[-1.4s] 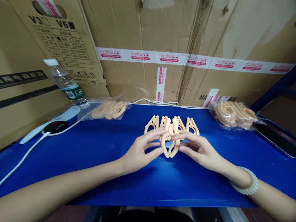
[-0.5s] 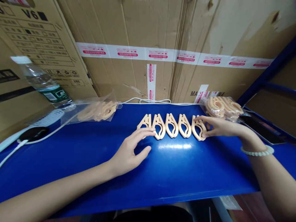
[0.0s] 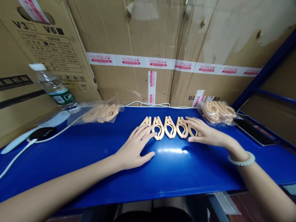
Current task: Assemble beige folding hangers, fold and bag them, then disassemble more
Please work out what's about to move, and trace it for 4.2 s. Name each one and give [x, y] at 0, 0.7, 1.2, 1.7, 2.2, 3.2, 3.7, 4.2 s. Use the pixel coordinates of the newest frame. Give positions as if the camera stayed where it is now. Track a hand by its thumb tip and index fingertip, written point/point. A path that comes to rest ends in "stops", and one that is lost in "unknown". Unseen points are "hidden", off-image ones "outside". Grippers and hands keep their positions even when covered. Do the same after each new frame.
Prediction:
beige folding hanger: [193, 129] [183, 118] [181, 114] stops
beige folding hanger: [182, 128] [172, 117] [170, 112] stops
beige folding hanger: [170, 128] [161, 118] [159, 113] stops
beige folding hanger: [158, 128] [151, 118] [149, 113] stops
beige folding hanger: [146, 123] [139, 116] [140, 112] [137, 113] stops
clear plastic bag: [95, 110] [95, 110] [95, 110] [88, 111] [88, 110] [168, 142] [166, 144] [166, 147]
left hand: [153, 152]/[158, 135] [152, 141]/[155, 124] [150, 130]/[152, 117] [120, 114]/[123, 105] [111, 109]/[114, 106] [153, 164]/[155, 162] [158, 208]/[172, 173] [158, 210]/[173, 178]
right hand: [187, 140]/[181, 121] [162, 132]/[161, 118] [160, 125]/[160, 113] [163, 135]/[159, 130] [165, 135]/[159, 131] [179, 118]/[175, 114] [162, 147]/[157, 128] [171, 129]/[166, 125]

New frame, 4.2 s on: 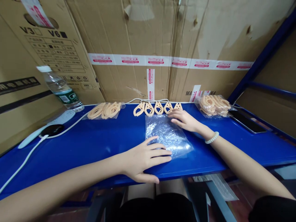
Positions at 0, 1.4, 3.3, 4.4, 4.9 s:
beige folding hanger: [178, 108] hidden [169, 125] stops
beige folding hanger: [168, 108] [168, 108] [181, 109] [150, 127] [150, 127]
clear plastic bag: [166, 136] [165, 134] [166, 136] [161, 132] [164, 136]
left hand: [161, 185]/[173, 161] [159, 182]/[171, 159] [159, 191]/[169, 159] [159, 187]/[169, 161] [160, 180]/[168, 163]

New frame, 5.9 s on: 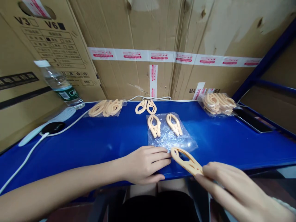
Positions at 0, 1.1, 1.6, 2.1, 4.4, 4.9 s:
beige folding hanger: [187, 162] [175, 126] [173, 125] stops
beige folding hanger: [151, 107] [151, 107] [151, 107] [153, 107] [154, 125] [154, 125]
beige folding hanger: [141, 107] [141, 107] [141, 107] [141, 107] [140, 107] [148, 108]
right hand: [212, 187]/[196, 184] [177, 137]/[176, 141] [166, 117]/[169, 117] [159, 105]/[151, 104] [148, 102]/[145, 101] [161, 107]/[156, 107]

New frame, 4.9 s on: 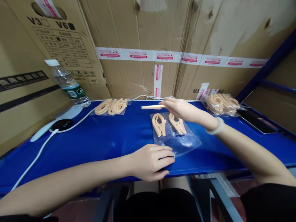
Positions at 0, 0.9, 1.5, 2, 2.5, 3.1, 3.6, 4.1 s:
beige folding hanger: [178, 125] [178, 125] [178, 125] [178, 125] [183, 142] [181, 142] [192, 159] [239, 118]
beige folding hanger: [159, 126] [159, 126] [159, 126] [159, 126] [158, 144] [158, 145] [163, 162] [210, 120]
beige folding hanger: [177, 124] [177, 124] [177, 124] [177, 124] [179, 141] [177, 142] [187, 158] [234, 116]
beige folding hanger: [159, 124] [159, 124] [159, 124] [159, 124] [158, 142] [157, 144] [162, 161] [210, 118]
beige folding hanger: [154, 107] [177, 141] [176, 122] [175, 124] [176, 142] [174, 140] [184, 158] [231, 116]
clear plastic bag: [174, 133] [173, 134] [171, 135] [173, 136] [172, 143] [169, 144] [179, 165] [226, 117]
left hand: [169, 170]/[176, 161] [170, 172]/[176, 163] [169, 172]/[178, 163] [157, 152]/[163, 152] [154, 151]/[154, 155] [146, 162]/[156, 157] [156, 183]/[162, 184] [212, 98]/[207, 105]
right hand: [167, 107]/[162, 107] [183, 160]/[180, 161] [187, 138]/[179, 134] [200, 145]/[197, 146] [200, 147]/[203, 155] [192, 156]/[190, 150] [215, 178]/[208, 179] [258, 94]/[254, 99]

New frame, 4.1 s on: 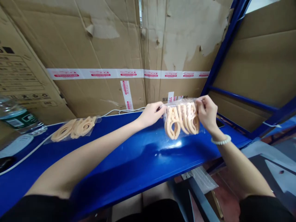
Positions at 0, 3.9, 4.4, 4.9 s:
clear plastic bag: [182, 119] [186, 103] stops
clear plastic hanger bag: [74, 129] [71, 126] [75, 124] [80, 123]
right hand: [197, 99]/[196, 103] [88, 121]/[86, 121] [93, 120]/[90, 118] [87, 128]/[81, 123]

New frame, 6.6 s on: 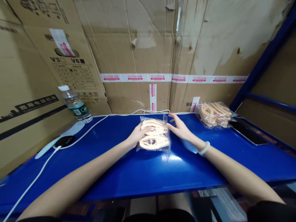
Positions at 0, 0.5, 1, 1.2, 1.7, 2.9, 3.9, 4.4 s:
clear plastic hanger bag: [154, 134] [156, 136] [159, 132] [162, 129] [165, 126] [134, 109] [117, 124] [112, 123]
beige folding hanger: [154, 142] [153, 142] [157, 140] [159, 136] [165, 131] [146, 130] stops
beige folding hanger: [154, 126] [154, 129] [159, 127] [164, 126] [170, 125] [164, 128] stops
left hand: [155, 127]/[154, 123] [146, 125]/[147, 126] [150, 122]/[149, 120] [154, 116]/[154, 115] [160, 108]/[163, 106] [133, 92]/[137, 89] [121, 116]/[124, 111] [153, 152]/[154, 133]
right hand: [165, 123]/[166, 112] [171, 135]/[171, 134] [172, 134]/[170, 125] [173, 131]/[171, 123] [173, 130]/[170, 123] [173, 133]/[172, 119] [167, 136]/[168, 122] [171, 136]/[167, 122]

